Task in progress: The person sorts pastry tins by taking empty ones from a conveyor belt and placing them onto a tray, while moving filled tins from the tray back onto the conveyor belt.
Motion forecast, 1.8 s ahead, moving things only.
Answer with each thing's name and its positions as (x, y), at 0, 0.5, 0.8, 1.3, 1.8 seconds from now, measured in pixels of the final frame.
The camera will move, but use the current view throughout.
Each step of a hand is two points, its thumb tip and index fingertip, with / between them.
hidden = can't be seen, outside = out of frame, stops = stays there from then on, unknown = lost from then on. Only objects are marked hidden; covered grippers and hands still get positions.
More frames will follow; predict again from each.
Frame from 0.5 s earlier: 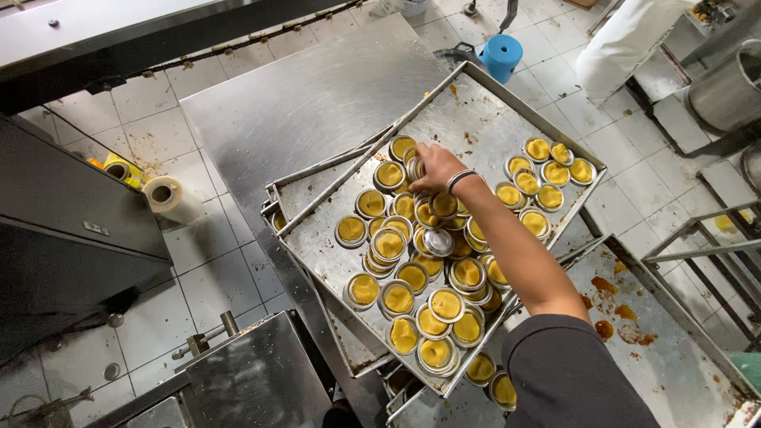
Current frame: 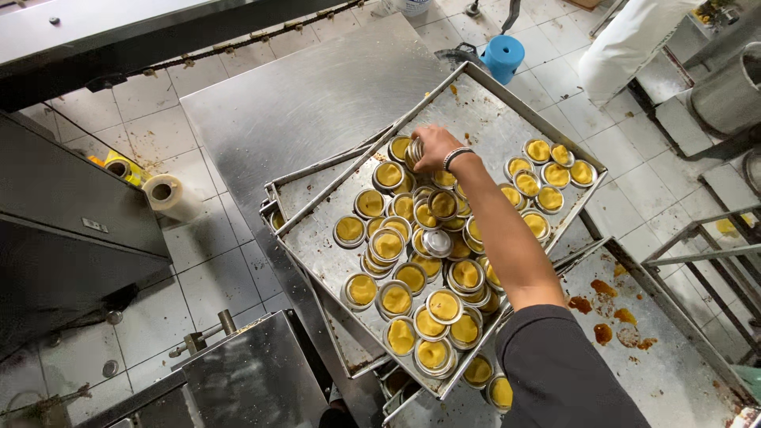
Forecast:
stack of small metal pastry tins: (415, 152) (403, 142) (398, 152) (413, 156) (493, 298)
right hand: (415, 177)/(415, 143) (399, 163)/(410, 131) (397, 176)/(400, 143) (402, 176)/(411, 141) (517, 276)/(471, 277)

